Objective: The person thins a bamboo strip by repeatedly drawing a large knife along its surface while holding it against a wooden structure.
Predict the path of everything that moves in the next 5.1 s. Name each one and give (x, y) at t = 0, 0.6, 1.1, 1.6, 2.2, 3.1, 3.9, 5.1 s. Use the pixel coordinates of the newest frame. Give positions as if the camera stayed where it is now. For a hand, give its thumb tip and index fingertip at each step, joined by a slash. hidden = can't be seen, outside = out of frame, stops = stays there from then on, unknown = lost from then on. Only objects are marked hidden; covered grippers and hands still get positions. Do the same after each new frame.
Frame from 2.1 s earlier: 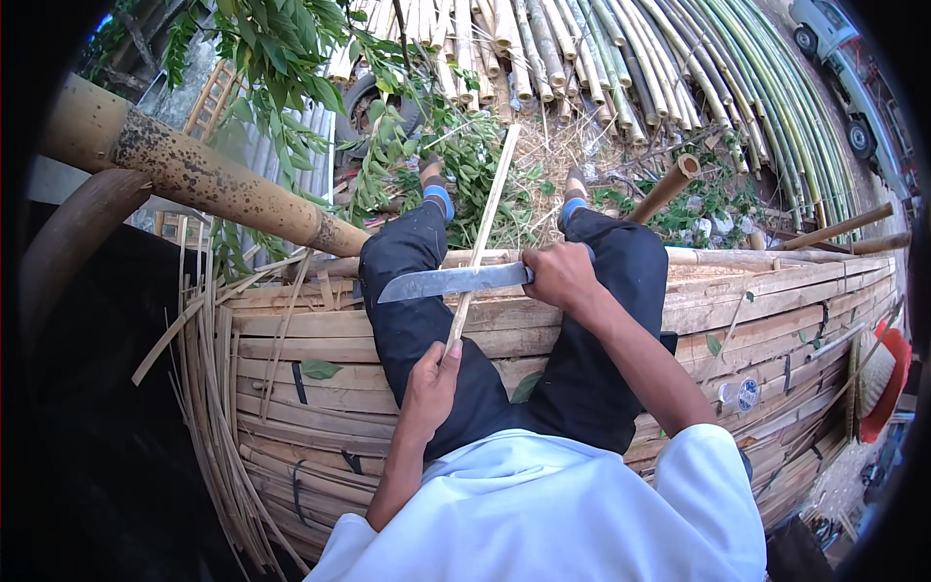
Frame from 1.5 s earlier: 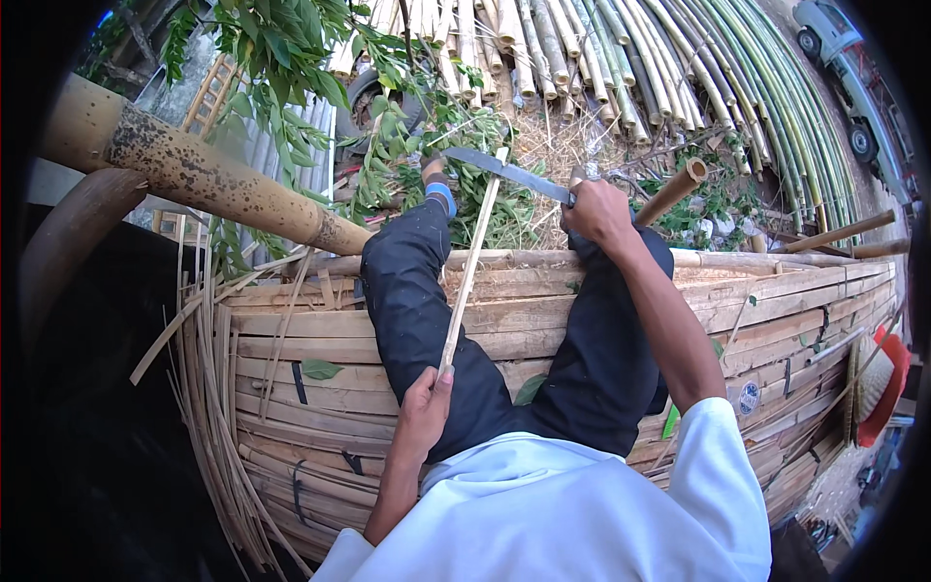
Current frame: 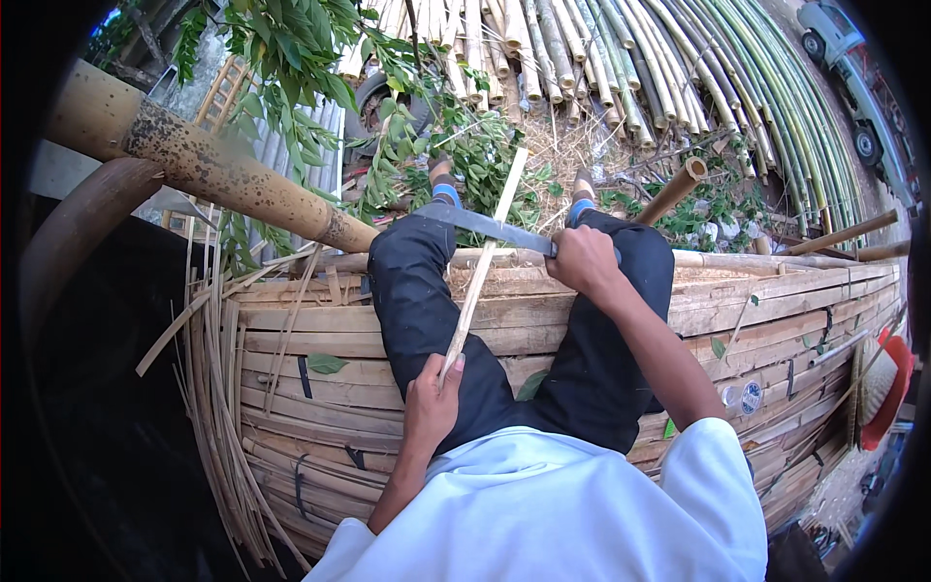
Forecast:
large steel knife with black handle: (506, 233) (611, 146) (555, 189) (490, 272) (502, 235) (542, 178) (469, 288) (471, 275)
thin pale bamboo strip: (482, 269) (493, 256) (493, 235) (502, 238) (487, 245) (487, 267) (492, 231) (480, 248)
left hand: (458, 356)/(450, 373) (460, 362)/(447, 383) (468, 329)/(455, 347) (471, 330)/(461, 343) (464, 329)/(454, 346) (457, 360)/(444, 376) (471, 317)/(461, 330) (456, 341)/(448, 354)
right hand: (553, 254)/(562, 251) (598, 177)/(602, 187) (549, 224)/(557, 229) (529, 279)/(535, 267) (543, 259)/(550, 254) (556, 220)/(564, 223) (512, 294)/(515, 278) (522, 274)/(527, 268)

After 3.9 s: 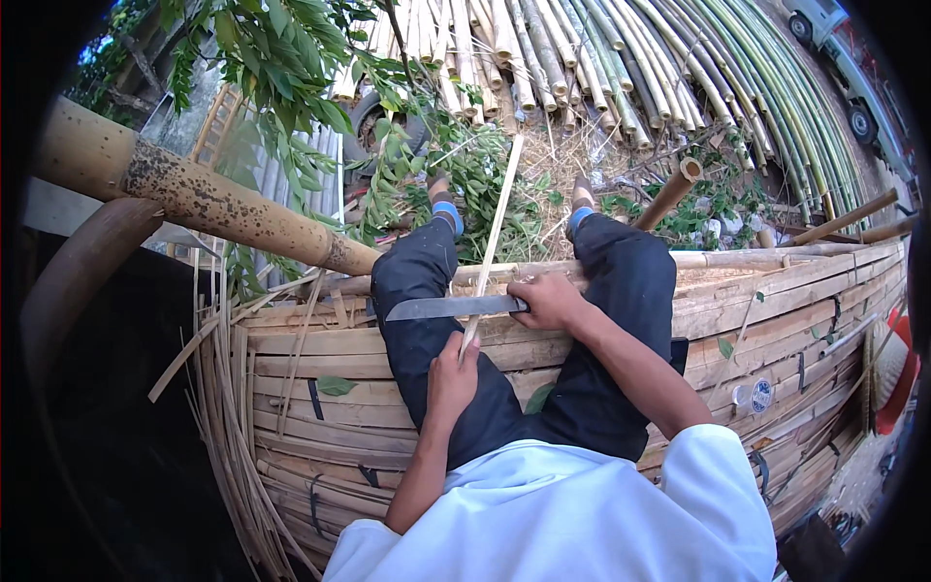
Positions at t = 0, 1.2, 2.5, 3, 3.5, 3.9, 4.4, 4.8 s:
large steel knife with black handle: (473, 306) (475, 292) (505, 229) (506, 234) (499, 241) (524, 223) (520, 232) (502, 248)
thin pale bamboo strip: (492, 247) (481, 266) (487, 266) (492, 259) (490, 259) (499, 252) stops
left hand: (476, 335)/(467, 348) (462, 359)/(455, 372) (448, 351)/(442, 360) (452, 338)/(444, 351) (456, 333)/(448, 346) (461, 326)/(452, 340) (471, 317)/(463, 328) (477, 311)/(467, 320)
right hand: (516, 309)/(519, 293) (525, 289)/(530, 282) (534, 230)/(544, 264) (531, 238)/(541, 268) (526, 239)/(534, 274) (537, 232)/(537, 269) (535, 236)/(537, 268) (522, 250)/(528, 284)

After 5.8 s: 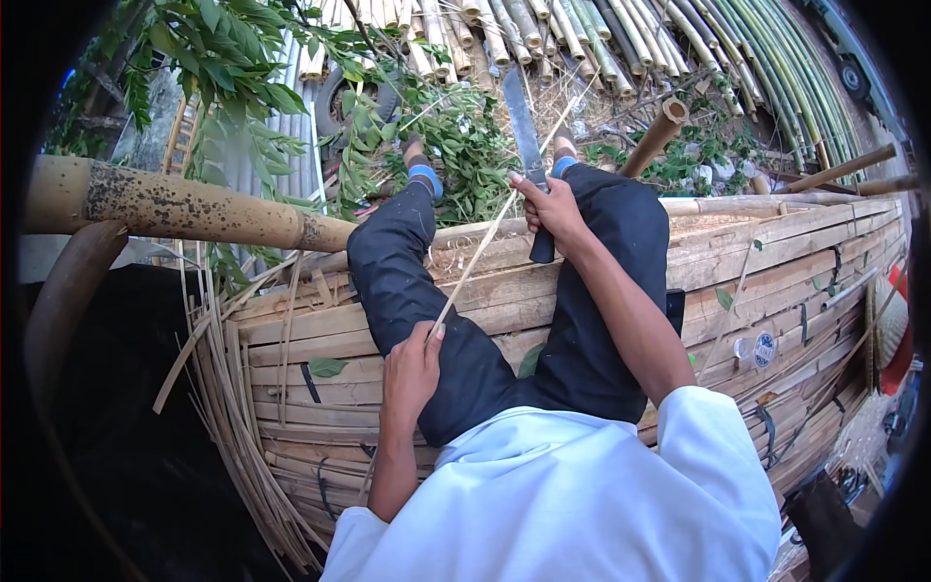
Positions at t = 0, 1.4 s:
large steel knife with black handle: (532, 160) (487, 196)
thin pale bamboo strip: (486, 242) (463, 239)
left hand: (439, 328)/(436, 325) (431, 291)/(433, 307)
right hand: (514, 172)/(520, 192) (502, 196)/(513, 229)

